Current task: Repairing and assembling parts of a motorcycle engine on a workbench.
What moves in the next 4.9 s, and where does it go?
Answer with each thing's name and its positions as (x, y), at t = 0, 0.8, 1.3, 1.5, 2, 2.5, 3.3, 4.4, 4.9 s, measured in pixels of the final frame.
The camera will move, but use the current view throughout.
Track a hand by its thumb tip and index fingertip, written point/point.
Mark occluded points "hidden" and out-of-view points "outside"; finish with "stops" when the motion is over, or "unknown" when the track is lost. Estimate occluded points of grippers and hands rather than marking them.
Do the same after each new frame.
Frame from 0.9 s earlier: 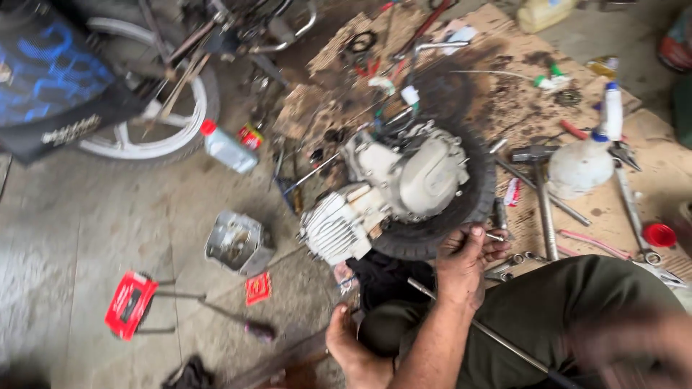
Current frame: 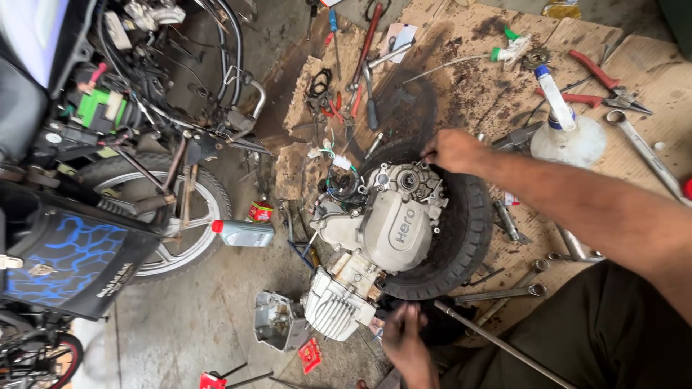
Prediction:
T-handle socket wrench with blue grip: (514, 351) (514, 351) (514, 351) (514, 351) (514, 351) (569, 329) (479, 142) (480, 127) (482, 141)
left hand: (411, 310)/(409, 307) (408, 328)/(406, 326) (411, 329)/(409, 329) (413, 330)/(412, 328) (458, 342)/(445, 322) (533, 304)/(549, 280) (454, 148)/(467, 139) (497, 137)/(499, 119) (470, 146)/(466, 128)
right hand: (427, 164)/(423, 156) (437, 157)/(425, 155) (445, 167)/(433, 158) (449, 166)/(432, 160) (480, 180)/(469, 174) (691, 358)/(667, 356) (531, 143)/(536, 126) (551, 113)/(558, 101) (500, 138)/(544, 126)

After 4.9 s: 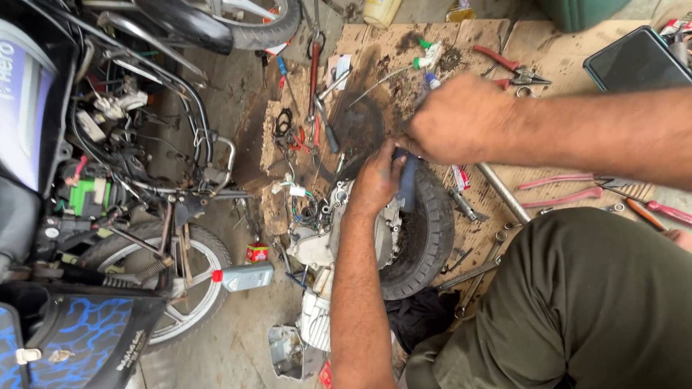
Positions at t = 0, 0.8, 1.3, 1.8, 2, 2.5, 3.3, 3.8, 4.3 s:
T-handle socket wrench with blue grip: (411, 149) (406, 131) (399, 119) (398, 127) (401, 127) (409, 127) (394, 126) stops
left hand: (403, 155)/(397, 140) (397, 156)/(402, 145) (400, 150)/(401, 142) (378, 159)/(379, 150) (382, 158)/(380, 155) stops
right hand: (411, 150)/(446, 132) (408, 135)/(450, 112) (401, 124)/(428, 122) (399, 152)/(394, 149) (402, 153)/(397, 146) (403, 151)/(401, 143) (392, 147)/(389, 142) (394, 146)/(395, 138) (400, 140)/(399, 131)

